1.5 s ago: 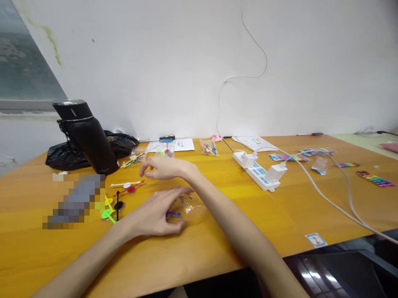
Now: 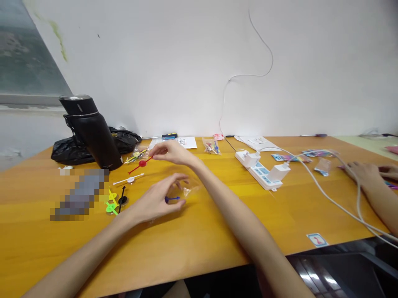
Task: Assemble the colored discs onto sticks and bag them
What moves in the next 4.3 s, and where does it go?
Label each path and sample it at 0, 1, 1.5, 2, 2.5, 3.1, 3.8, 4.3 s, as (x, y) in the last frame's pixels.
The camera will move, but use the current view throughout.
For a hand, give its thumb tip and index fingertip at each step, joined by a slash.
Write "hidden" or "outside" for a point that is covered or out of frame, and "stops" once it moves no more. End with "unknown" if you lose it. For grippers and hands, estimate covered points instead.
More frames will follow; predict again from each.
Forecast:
clear plastic bag: (181, 195) (170, 183) (171, 187) (171, 191) (166, 180) (169, 183) (161, 187) (160, 185)
black disc stick: (123, 199) (123, 199) (128, 183) (134, 167) (180, 156) (171, 172) (162, 182) (159, 182)
left hand: (183, 199)/(189, 179) (179, 185)/(176, 169) unknown

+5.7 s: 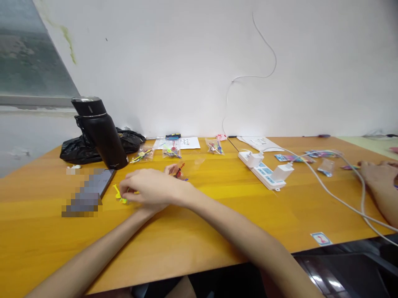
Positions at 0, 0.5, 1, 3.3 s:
green disc stick: (124, 199) (193, 136) (185, 159) (182, 167)
yellow disc stick: (118, 195) (118, 195) (118, 195) (190, 142)
right hand: (126, 196)/(127, 202) (197, 112)/(200, 131) (179, 139)/(191, 154) (191, 133)/(188, 134)

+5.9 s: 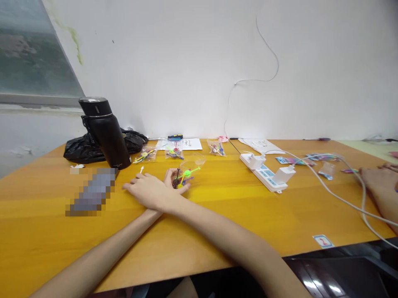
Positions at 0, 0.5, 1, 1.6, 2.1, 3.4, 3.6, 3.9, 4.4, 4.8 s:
clear plastic bag: (185, 174) (185, 175) (184, 176) (184, 174) (184, 173) (179, 174) (178, 173) (182, 171) (195, 181) (189, 178)
red disc stick: hidden hidden hidden hidden hidden hidden hidden hidden (187, 192) (181, 179)
black disc stick: (176, 181) (176, 182) (175, 182) (175, 181) (174, 181) hidden hidden hidden (195, 191) (190, 185)
green disc stick: (187, 174) (187, 174) (187, 174) (186, 173) (185, 172) (183, 169) (181, 167) (185, 160) (190, 178) (184, 172)
yellow disc stick: (180, 185) (180, 185) (180, 185) (179, 185) (178, 184) hidden hidden (179, 179) (198, 188) (194, 183)
white disc stick: (141, 174) (137, 178) (157, 146) (184, 166) (180, 166) (177, 169) (179, 169) (183, 169) (187, 174) (190, 177)
right hand: (134, 190)/(133, 186) (149, 192)/(147, 187) (169, 138)/(161, 142) (196, 157)/(191, 159) (190, 155)/(185, 158) (180, 155)/(182, 165) (187, 159)/(186, 162) (197, 148)/(195, 151) (205, 162)/(203, 167) (194, 170)/(194, 166)

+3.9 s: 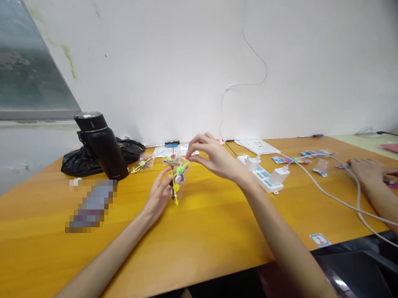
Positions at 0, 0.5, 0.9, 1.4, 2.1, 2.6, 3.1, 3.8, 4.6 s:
clear plastic bag: (178, 180) (192, 190) (186, 187) (188, 193) (184, 202) (184, 205) (184, 208) (189, 199) (184, 179)
red disc stick: hidden (185, 201) (178, 188) (181, 198) (176, 212) (176, 215) (176, 217) (183, 212) hidden
black disc stick: hidden (192, 200) (187, 193) (190, 204) (184, 216) (184, 218) (183, 222) (191, 214) hidden
green disc stick: (180, 170) (187, 186) (181, 181) (183, 190) (179, 199) (179, 200) (178, 203) (185, 197) (180, 179)
yellow disc stick: (176, 189) (195, 196) (191, 191) (195, 200) (190, 211) (190, 214) (190, 218) (196, 209) (192, 182)
white disc stick: (179, 179) (184, 183) (187, 186) (186, 193) (184, 206) (184, 208) (184, 211) (190, 204) hidden
left hand: (173, 176)/(174, 168) (192, 194)/(188, 181) (187, 188)/(183, 177) (192, 203)/(188, 185) (178, 180)/(176, 176) (177, 179)/(174, 179) (179, 180)/(176, 175) (191, 201)/(190, 185) (177, 179)/(177, 175)
right hand: (191, 158)/(189, 161) (201, 170)/(198, 175) (190, 179)/(190, 174) (193, 175)/(195, 174) (193, 176)/(191, 172) (192, 178)/(191, 183) (190, 181)/(185, 171) (195, 175)/(193, 169) (187, 188)/(183, 177)

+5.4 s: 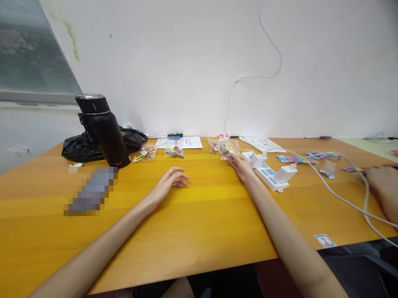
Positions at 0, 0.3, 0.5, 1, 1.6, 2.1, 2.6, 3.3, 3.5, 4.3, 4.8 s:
clear plastic bag: (145, 154) (145, 154) (145, 154) (145, 154) (145, 154) (149, 151) (164, 150) (179, 175) (178, 180) (182, 170) (176, 166)
bunch of colored disc sticks: (144, 154) (144, 154) (144, 154) (144, 154) (144, 154) (154, 154) (163, 153) (175, 178) (175, 181) (180, 170) (178, 169)
left hand: (183, 171)/(184, 171) (183, 172)/(184, 171) (184, 173)/(185, 172) (186, 177)/(187, 177) (169, 172)/(174, 171) (157, 156)/(152, 147) (159, 155)/(158, 146) (179, 188)/(186, 167) (177, 194)/(186, 168) (173, 163)/(175, 156) (171, 160)/(166, 146)
right hand: (230, 153)/(233, 154) (234, 155)/(236, 150) (232, 159)/(236, 150) (221, 161)/(215, 164) (204, 175)/(203, 174) (202, 173)/(204, 175) (201, 171)/(200, 172) (193, 180)/(187, 177) (192, 185)/(184, 183) (191, 184)/(180, 179) (200, 183)/(187, 180)

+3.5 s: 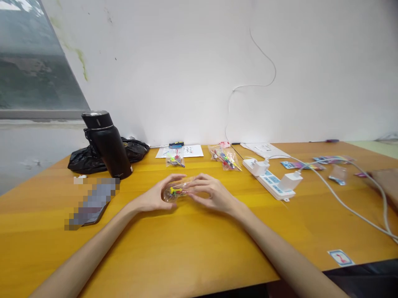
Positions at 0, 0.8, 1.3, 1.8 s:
clear plastic bag: (176, 191) (179, 182) (174, 177) (170, 171)
bunch of colored disc sticks: (175, 192) (179, 180) (178, 179) (194, 188)
left hand: (176, 205)/(185, 178) (172, 173)/(174, 166) (170, 171)/(165, 157) (169, 171)/(165, 155)
right hand: (192, 196)/(183, 194) (190, 195)/(178, 191) (200, 194)/(187, 191) (209, 182)/(208, 189)

